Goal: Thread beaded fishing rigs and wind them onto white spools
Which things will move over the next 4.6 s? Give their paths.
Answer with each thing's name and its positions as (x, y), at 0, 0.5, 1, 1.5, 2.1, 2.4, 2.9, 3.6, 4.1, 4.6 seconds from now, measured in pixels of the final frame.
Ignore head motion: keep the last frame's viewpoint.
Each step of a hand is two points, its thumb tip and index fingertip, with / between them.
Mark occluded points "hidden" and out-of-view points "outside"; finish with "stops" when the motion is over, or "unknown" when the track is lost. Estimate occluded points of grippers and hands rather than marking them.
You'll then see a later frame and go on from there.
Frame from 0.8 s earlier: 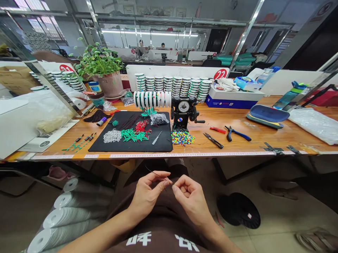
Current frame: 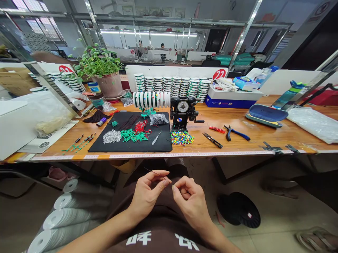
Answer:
thin black fishing rig line: (171, 183) (171, 183) (170, 182) (168, 181) (165, 185) (166, 188) (166, 190) (165, 189) (166, 191) hidden
left hand: (170, 181)/(169, 174) (170, 181)/(170, 175) (169, 182)/(168, 183) (168, 180)/(168, 183) (172, 189)/(173, 189) (173, 191)/(173, 190) (173, 192)/(174, 190) (171, 192)/(173, 192) (171, 194)/(170, 194) (134, 143)/(136, 144)
right hand: (174, 187)/(176, 196) (173, 187)/(176, 195) (172, 182)/(172, 189) (171, 181)/(168, 174) (173, 187)/(169, 183) (173, 190)/(173, 198) (172, 191)/(170, 197) (172, 192)/(173, 200) (172, 193)/(174, 200) (175, 190)/(177, 198)

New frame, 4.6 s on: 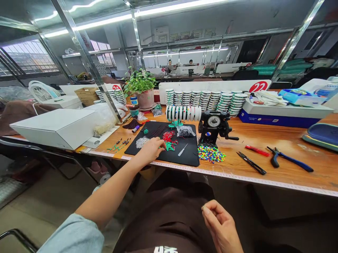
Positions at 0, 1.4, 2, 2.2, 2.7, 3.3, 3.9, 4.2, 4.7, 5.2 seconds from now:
thin black fishing rig line: hidden (194, 187) (197, 191) (194, 187) (193, 188) (187, 177) (182, 162) (177, 147) (198, 165) (195, 173)
left hand: (163, 149)/(165, 150) (194, 183)/(194, 191) (195, 187)/(194, 191) (196, 187)/(194, 189) (195, 191)/(194, 192) (188, 183)/(182, 185) (185, 159)/(181, 163) (177, 145)/(176, 146) (195, 161)/(193, 162) (200, 165)/(197, 167)
right hand: (204, 206)/(205, 216) (201, 192)/(197, 194) (202, 194)/(200, 197) (196, 196)/(194, 200) (196, 186)/(194, 192) (200, 157)/(199, 159) (194, 144)/(196, 146) (202, 148)/(201, 150) (205, 170)/(202, 172) (197, 179)/(194, 179)

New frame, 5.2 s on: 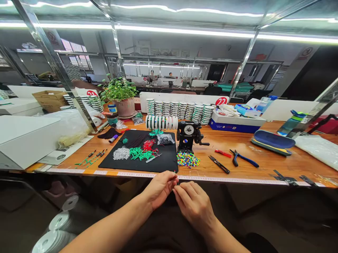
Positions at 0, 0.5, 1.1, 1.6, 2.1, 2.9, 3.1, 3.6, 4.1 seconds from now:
thin black fishing rig line: (175, 183) (176, 177) (176, 175) (176, 169) (177, 178) (178, 170) (178, 168) (176, 176) (178, 169)
left hand: (179, 175)/(176, 177) (173, 176)/(174, 177) (176, 177)/(174, 179) (174, 178)/(178, 172) (177, 178)/(175, 181) (178, 178)/(181, 174) (176, 173)/(177, 175) (175, 175)/(178, 177) (175, 170)/(175, 172)
right hand: (176, 189)/(174, 190) (183, 182)/(179, 179) (182, 182)/(175, 179) (173, 164)/(173, 168) (177, 180)/(176, 178) (173, 162)/(173, 166) (181, 162)/(181, 164) (182, 176)/(176, 176) (182, 160)/(181, 163)

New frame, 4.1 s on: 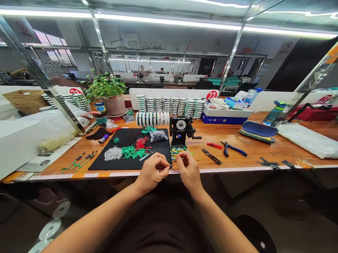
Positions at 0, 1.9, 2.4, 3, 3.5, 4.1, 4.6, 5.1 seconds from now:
thin black fishing rig line: (172, 166) (169, 173) (170, 174) (166, 170) (166, 168) (168, 171) stops
left hand: (168, 166)/(169, 168) (167, 177)/(168, 177) (168, 177)/(168, 177) (165, 172)/(165, 173) (164, 174)/(168, 175) (168, 174)/(168, 176) (167, 172)/(171, 175) (166, 173)/(167, 174)

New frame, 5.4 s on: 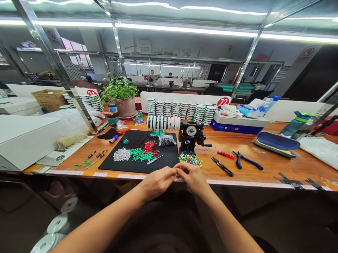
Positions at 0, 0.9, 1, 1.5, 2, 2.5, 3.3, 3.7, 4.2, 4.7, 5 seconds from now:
left hand: (175, 180)/(179, 182) (176, 179)/(177, 180) (177, 178)/(177, 179) (166, 167)/(180, 181) (166, 169)/(179, 184) (167, 168)/(178, 180) (177, 181)/(177, 182) (177, 181)/(177, 181) (176, 182)/(177, 182) (170, 180)/(175, 183) (171, 179)/(176, 182)
right hand: (175, 169)/(173, 174) (183, 183)/(178, 182) (183, 183)/(178, 181) (185, 183)/(182, 186) (176, 185)/(175, 187) (176, 184)/(174, 187) (178, 181)/(178, 185) (180, 182)/(177, 182) (177, 183)/(176, 185) (175, 174)/(173, 178) (170, 169)/(169, 171)

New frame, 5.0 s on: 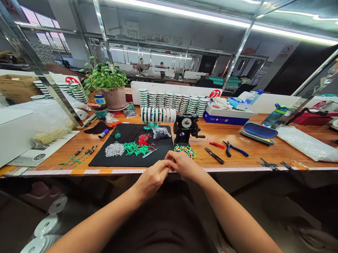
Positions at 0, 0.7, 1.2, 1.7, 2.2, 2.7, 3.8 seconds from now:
left hand: (167, 172)/(173, 174) (173, 172)/(172, 175) (174, 173)/(173, 175) (171, 174)/(174, 173) (172, 172)/(174, 175) (175, 170)/(172, 174) (177, 169)/(174, 174)
right hand: (166, 162)/(165, 164) (173, 172)/(172, 174) (173, 175)/(170, 175) (175, 175)/(173, 179) (178, 174)/(176, 176) (179, 174)/(176, 176) (178, 166)/(174, 170)

